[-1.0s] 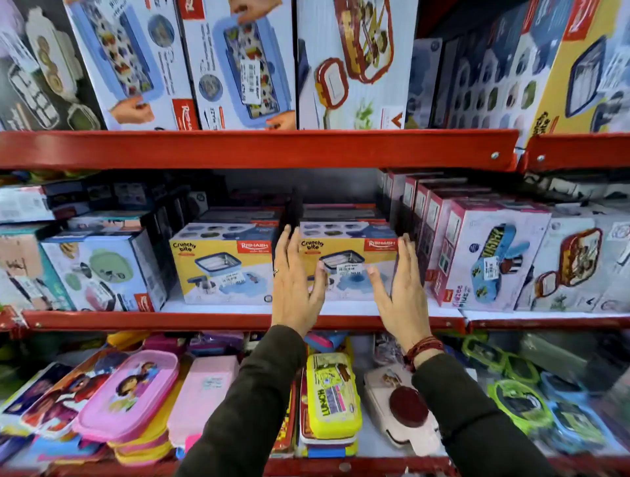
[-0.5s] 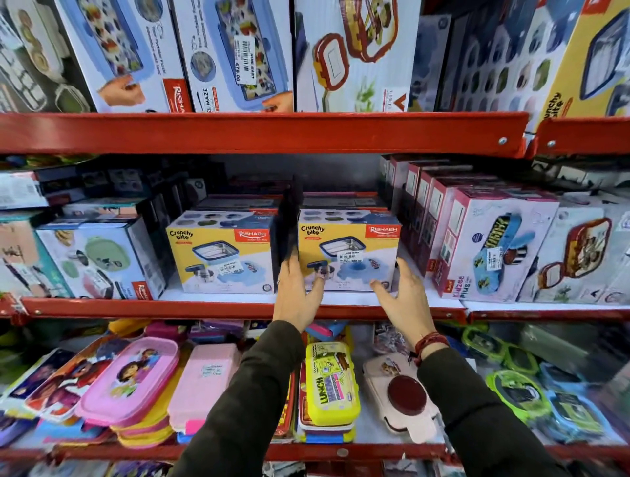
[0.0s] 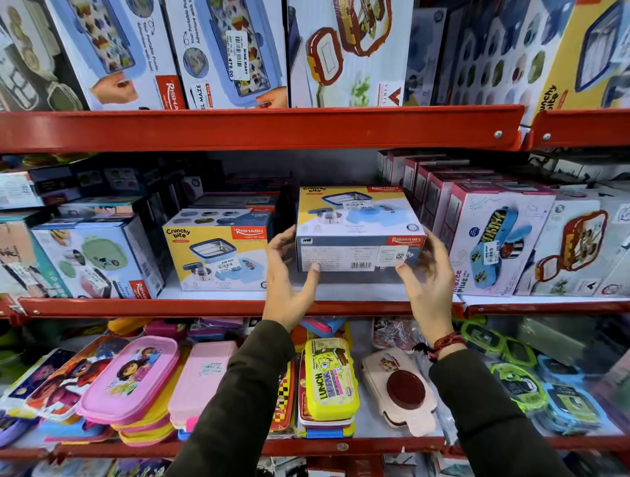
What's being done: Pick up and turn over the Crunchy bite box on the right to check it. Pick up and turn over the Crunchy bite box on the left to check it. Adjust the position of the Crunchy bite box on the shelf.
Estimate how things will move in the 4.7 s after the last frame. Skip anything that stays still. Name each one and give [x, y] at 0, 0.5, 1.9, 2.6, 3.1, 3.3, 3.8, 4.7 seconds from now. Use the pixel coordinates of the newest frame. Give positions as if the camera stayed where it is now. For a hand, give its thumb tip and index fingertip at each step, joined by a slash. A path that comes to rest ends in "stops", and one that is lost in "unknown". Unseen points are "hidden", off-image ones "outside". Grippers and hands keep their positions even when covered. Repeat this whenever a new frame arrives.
yellow and dark Crunchy bite box: [358, 231] [359, 232] [340, 246] stops
yellow and dark Crunchy bite box: [219, 251] [219, 251] [219, 251] [212, 245] [213, 248] [217, 249] [216, 250] [206, 261]
left hand: [317, 264]/[296, 233] [311, 247]/[296, 214] [191, 259]/[160, 249] [172, 281]/[151, 249] [168, 265]/[154, 229] [178, 260]/[166, 236] [165, 251]/[162, 237] [153, 271]/[140, 253]
right hand: [397, 261]/[417, 232] [390, 260]/[412, 228] [257, 272]/[277, 259] [249, 277]/[266, 248] [254, 267]/[265, 234] [254, 259]/[266, 237] [263, 254]/[269, 242] [269, 272]/[272, 250]

